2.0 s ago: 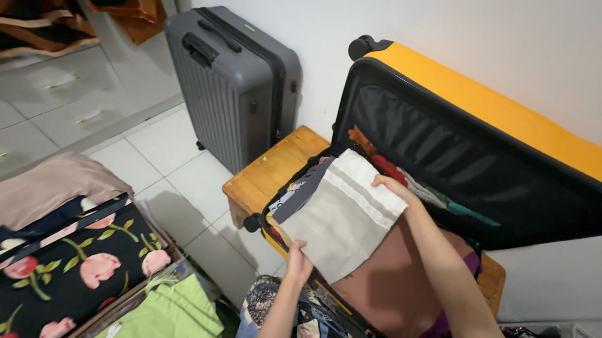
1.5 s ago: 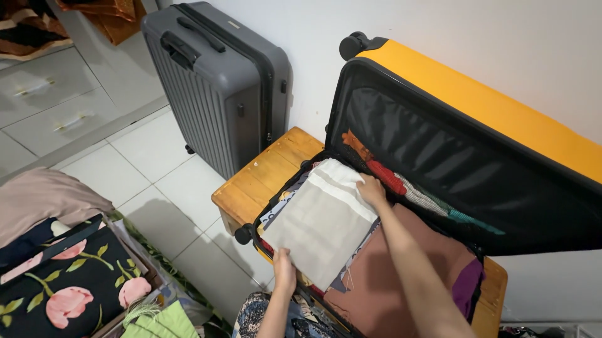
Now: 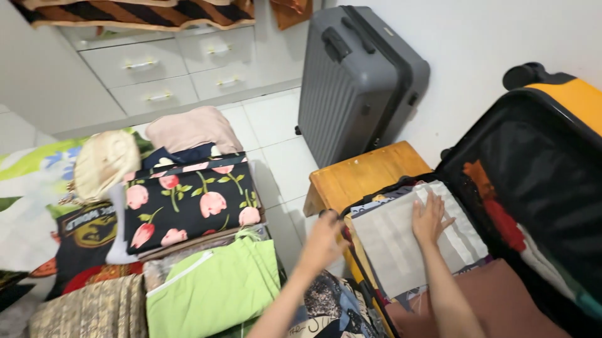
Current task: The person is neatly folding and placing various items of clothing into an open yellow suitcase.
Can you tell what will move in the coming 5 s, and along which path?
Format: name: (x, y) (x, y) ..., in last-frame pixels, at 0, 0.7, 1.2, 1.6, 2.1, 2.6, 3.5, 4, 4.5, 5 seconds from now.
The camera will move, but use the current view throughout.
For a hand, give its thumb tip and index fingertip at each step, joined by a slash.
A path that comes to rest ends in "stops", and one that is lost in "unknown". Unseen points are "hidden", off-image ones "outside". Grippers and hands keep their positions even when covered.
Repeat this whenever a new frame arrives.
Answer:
black scarf with pink tulips: (192, 203) (195, 207) (171, 200) (234, 217) (397, 313) outside outside outside outside outside
left hand: (346, 242)/(345, 222) (233, 231)/(233, 204) (195, 188)/(194, 186) (199, 192)/(203, 205) (376, 245)/(386, 254) (404, 293)/(424, 309) (418, 324)/(412, 307) (421, 329)/(415, 308) (305, 239)/(305, 223) (247, 222)/(243, 195)
right hand: (415, 201)/(431, 190) (366, 223)/(367, 210) (369, 258)/(365, 244) (358, 292)/(357, 258) outside/(398, 306) outside outside outside/(497, 331) (475, 331)/(498, 323) (463, 323)/(483, 311)

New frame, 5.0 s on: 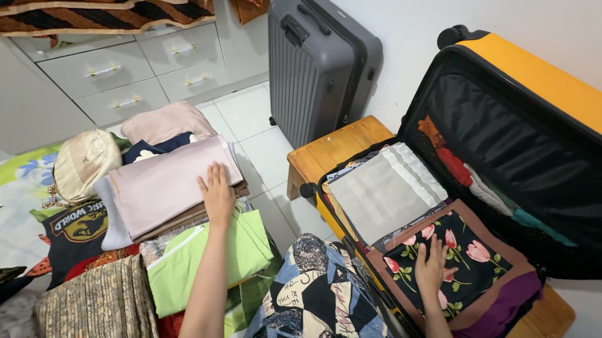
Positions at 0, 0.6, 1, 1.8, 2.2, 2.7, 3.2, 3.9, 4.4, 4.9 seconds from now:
pale pink and brown scarf: (174, 186) (174, 186) (170, 186) (168, 188) (152, 184) (262, 192) (363, 243) (444, 250) (436, 253) (448, 260)
left hand: (226, 189)/(220, 164) (245, 195)/(226, 167) (235, 184)/(230, 165) (193, 171)/(203, 169) (164, 147)/(171, 157) (221, 151)/(230, 170) (333, 191)/(344, 200) (434, 203)/(415, 175) (411, 312)/(434, 295) (407, 311)/(435, 314)
right hand: (420, 244)/(435, 233) (419, 244)/(434, 233) (420, 245)/(434, 234) (417, 244)/(430, 231) (412, 243)/(424, 230) (345, 249)/(360, 212) (395, 279)/(366, 245) (452, 260)/(441, 253) (467, 248)/(471, 243) (486, 266)/(501, 269)

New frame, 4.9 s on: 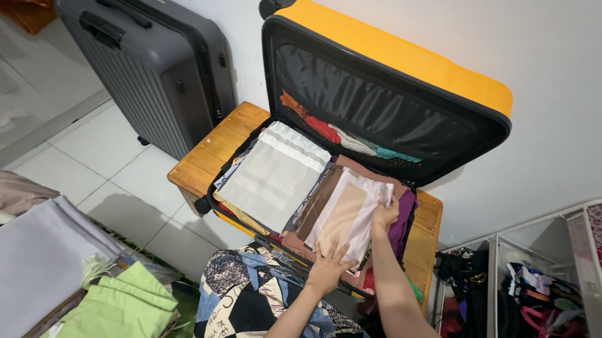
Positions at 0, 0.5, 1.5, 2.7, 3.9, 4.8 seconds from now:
light lavender-gray scarf: (52, 258) (52, 258) (52, 258) outside outside outside
left hand: (336, 271)/(356, 261) (340, 273)/(356, 263) (32, 250)/(17, 235) (42, 257)/(39, 240) (99, 282)/(85, 257) (74, 272)/(77, 260)
right hand: (381, 198)/(392, 194) (348, 207)/(358, 190) (328, 201)/(331, 189) (284, 217)/(281, 207) (268, 221)/(264, 213) (92, 268)/(58, 244)

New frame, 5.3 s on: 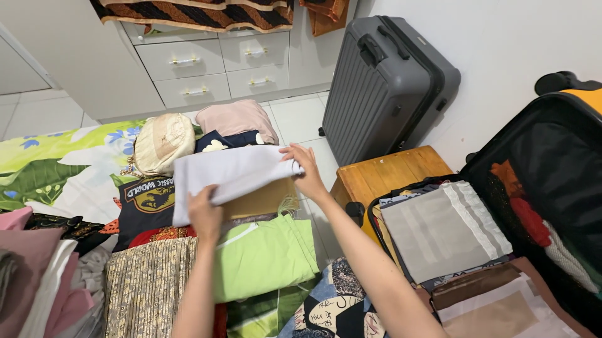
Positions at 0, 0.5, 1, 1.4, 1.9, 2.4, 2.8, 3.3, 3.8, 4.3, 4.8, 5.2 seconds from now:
light lavender-gray scarf: (235, 178) (315, 172) (449, 224) (448, 238) (439, 235) (438, 230) (447, 231) stops
mustard yellow scarf: (256, 201) (256, 201) (256, 201) (256, 201) (256, 201) (256, 201) (256, 201) (256, 201) (256, 201) (256, 201) (256, 201) (245, 185)
left hand: (210, 204)/(216, 186) (235, 179)/(244, 164) (357, 221)/(364, 215) (394, 234)/(390, 230) (391, 228)/(386, 219) (427, 285)/(435, 241) (426, 286)/(434, 241) (425, 286)/(434, 239) (427, 288)/(434, 240) (424, 282)/(429, 244) (316, 182)/(319, 170) (273, 160)/(274, 150)
right hand: (288, 173)/(284, 162) (384, 141)/(383, 136) (531, 199)/(533, 193) (503, 202)/(512, 202) (477, 197)/(477, 196) (476, 201)/(475, 198) (453, 204)/(467, 195) (458, 202)/(467, 202) (469, 202)/(470, 210) (465, 230)/(478, 221) (454, 240)/(458, 233) (457, 245)/(459, 237)

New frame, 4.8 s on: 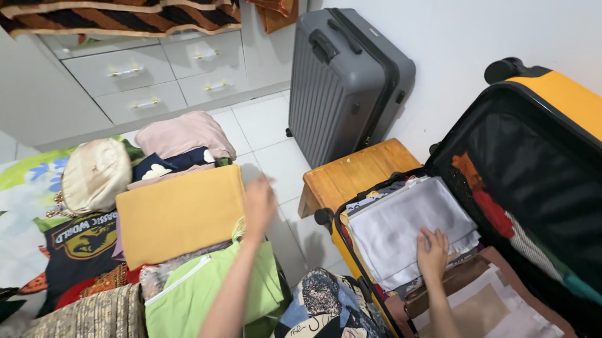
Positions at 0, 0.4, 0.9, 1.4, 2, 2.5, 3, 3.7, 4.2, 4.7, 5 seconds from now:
mustard yellow scarf: (181, 214) (185, 209) (182, 215) (176, 217) (169, 267) (223, 277) (226, 286) (225, 291) (230, 289) (216, 301) outside
left hand: (271, 194)/(272, 181) (226, 173)/(226, 162) (196, 232)/(201, 224) (196, 242)/(196, 231) (177, 249)/(162, 247) (155, 278)/(162, 255) (132, 295)/(163, 256) (164, 284)/(178, 274) (180, 295)/(183, 283) (146, 302)/(149, 272) outside
right hand: (419, 235)/(422, 228) (419, 242)/(422, 232) (358, 242)/(356, 232) (235, 256)/(233, 215) (206, 280)/(177, 279) (283, 274)/(263, 284) (286, 274)/(270, 276) (279, 288)/(267, 271) (290, 263)/(285, 258) (286, 279)/(280, 275) (178, 337)/(180, 295)

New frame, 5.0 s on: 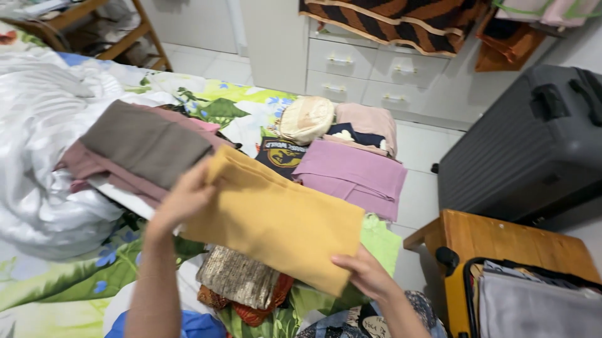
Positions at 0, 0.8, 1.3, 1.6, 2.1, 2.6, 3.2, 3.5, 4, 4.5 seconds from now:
mustard yellow scarf: (273, 221) (149, 148) (175, 151) (175, 151) (175, 151) (175, 151) (175, 151) (175, 151) hidden hidden
lilac pink scarf: (352, 178) (352, 178) (352, 178) (352, 178) (352, 178) (345, 176) (361, 175) (401, 211) (479, 275) outside
left hand: (222, 183)/(228, 166) (187, 133)/(160, 115) (187, 128)/(164, 111) (209, 126)/(181, 102) (366, 233)/(359, 205) (362, 233)/(355, 210) (361, 235)/(354, 214) (384, 241)/(381, 225) (431, 243)/(440, 245) (478, 329)/(479, 330)
right hand: (335, 256)/(335, 231) (214, 176)/(219, 162) (320, 195)/(328, 179) (384, 192)/(404, 183) (379, 175)/(394, 158) (370, 184)/(379, 171) (386, 168)/(381, 157) (438, 185)/(427, 168) (591, 294)/(569, 265) outside

